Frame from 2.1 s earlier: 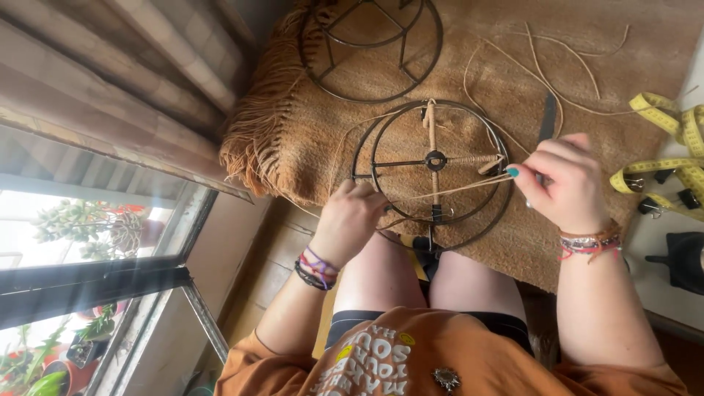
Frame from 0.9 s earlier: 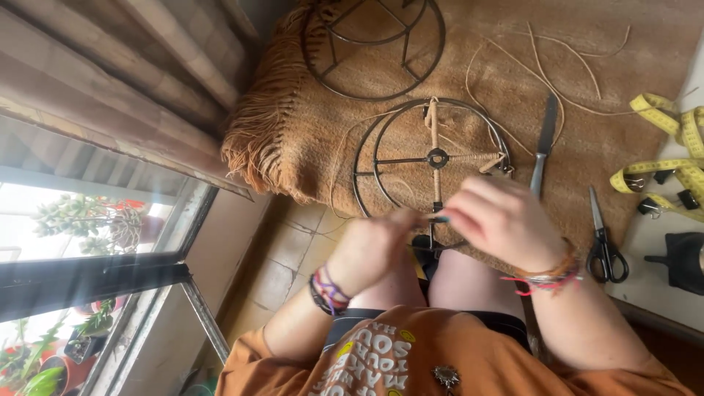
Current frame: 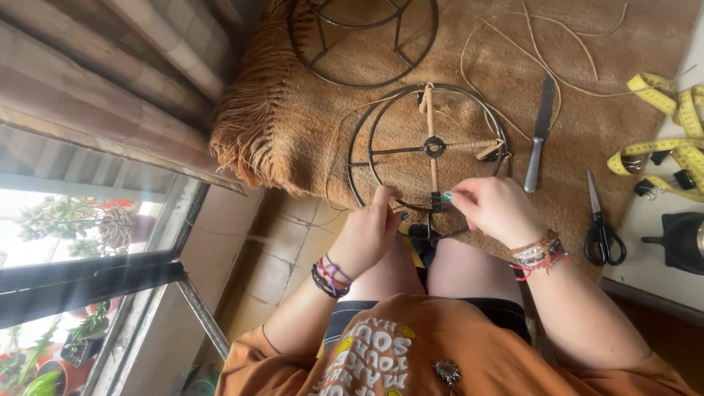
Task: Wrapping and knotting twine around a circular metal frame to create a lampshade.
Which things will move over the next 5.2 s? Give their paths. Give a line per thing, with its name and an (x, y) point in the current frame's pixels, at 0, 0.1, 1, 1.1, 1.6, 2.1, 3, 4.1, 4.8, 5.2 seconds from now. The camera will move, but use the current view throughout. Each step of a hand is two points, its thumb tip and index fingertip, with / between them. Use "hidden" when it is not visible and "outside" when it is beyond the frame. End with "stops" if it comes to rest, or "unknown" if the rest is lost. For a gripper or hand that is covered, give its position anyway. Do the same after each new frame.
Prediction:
long strand of tan twine: (405, 207) (406, 204) (413, 211) (413, 213) (420, 215) (449, 210) (429, 204) (337, 199) (362, 99) (383, 73)
black binder clip: (436, 199) (439, 198) (566, 173) stops
left hand: (399, 217)/(397, 198) (399, 211)/(406, 191) (399, 211)/(399, 209) (401, 209)/(402, 210) (415, 226)/(401, 210) (459, 215)/(448, 204) (422, 200)/(420, 201) (304, 108)/(294, 115) (478, 145)/(470, 148) (314, 66)/(306, 47)
right hand: (455, 197)/(456, 197) (456, 196)/(456, 195) (522, 201)/(513, 190) (470, 215)/(459, 207) (434, 217)/(437, 220) (469, 208)/(456, 206) (435, 229)/(427, 218) (433, 208)/(431, 215) (431, 203)/(428, 209) (434, 208)/(425, 205)

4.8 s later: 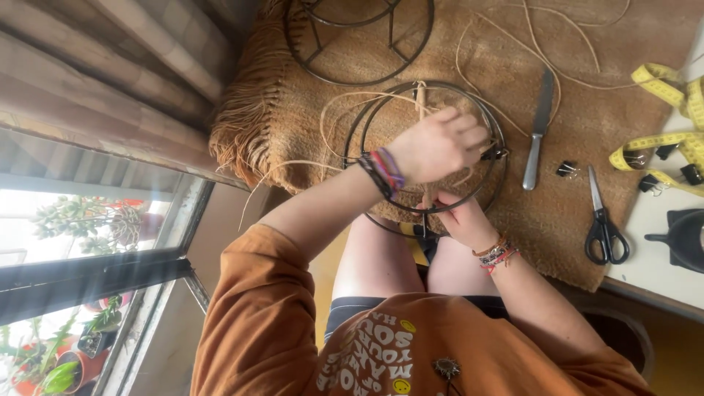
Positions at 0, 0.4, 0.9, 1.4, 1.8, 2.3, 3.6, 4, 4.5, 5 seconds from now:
metal lampshade frame with twine-wrapped spokes: (426, 158) (426, 154) (428, 155) (427, 157) (425, 155) (426, 155) (424, 139) stops
long strand of tan twine: (357, 99) (378, 71) (340, 69) (350, 79) (351, 88) (354, 85) (507, 253) (433, 211) (430, 228) (417, 211)
left hand: (475, 145)/(467, 148) (308, 66)/(299, 47) (421, 87)/(420, 84) (441, 148)/(457, 133) (431, 157)/(438, 153) (448, 207)/(438, 204) (408, 235)/(407, 221) (428, 232)/(429, 250) (423, 236)/(420, 243) (409, 225)/(405, 231)
right hand: (429, 203)/(426, 209) (432, 208)/(423, 205) (434, 211)/(426, 208) (434, 209)/(429, 209) (447, 211)/(441, 207) (466, 192)/(458, 187) (530, 228)/(510, 224) (459, 259)/(457, 262) (444, 281)/(436, 285) (442, 268)/(420, 253)

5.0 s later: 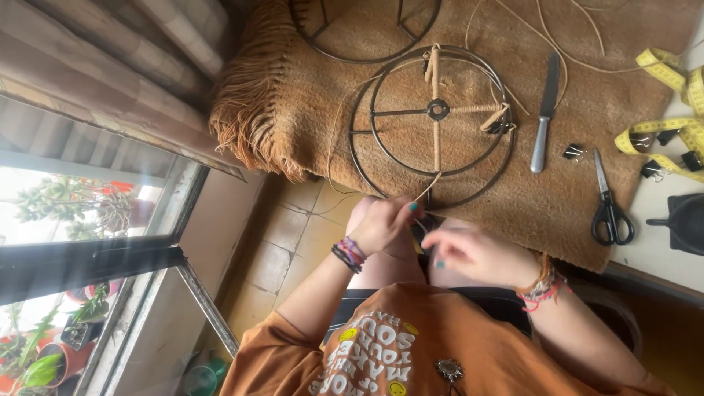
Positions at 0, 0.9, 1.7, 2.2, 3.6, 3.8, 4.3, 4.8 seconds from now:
long strand of tan twine: (425, 192) (431, 189) (494, 187) (444, 203) (430, 189) (433, 182) (423, 194) (391, 221)
left hand: (417, 207)/(412, 213) (435, 135)/(432, 138) (437, 193)/(457, 192) (452, 223)/(431, 219) (428, 171)/(439, 174) (435, 158)/(445, 164) (421, 209)/(427, 211) (281, 193)/(291, 194)
right hand: (450, 250)/(428, 235) (441, 154)/(447, 157) (539, 270)/(531, 274) (476, 239)/(461, 238) (459, 165)/(463, 189) (439, 153)/(447, 171) (442, 191)/(433, 183) (445, 191)/(433, 189)

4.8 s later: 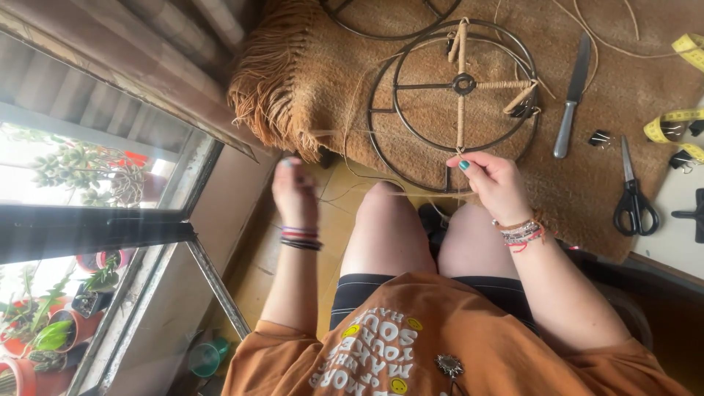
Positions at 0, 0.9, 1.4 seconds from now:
long strand of tan twine: (407, 195) (431, 187) (438, 191)
left hand: (297, 164)/(306, 165) (436, 139)/(443, 149) (450, 135)/(456, 139)
right hand: (463, 164)/(451, 162) (454, 136)/(454, 140) (461, 133)/(467, 144)

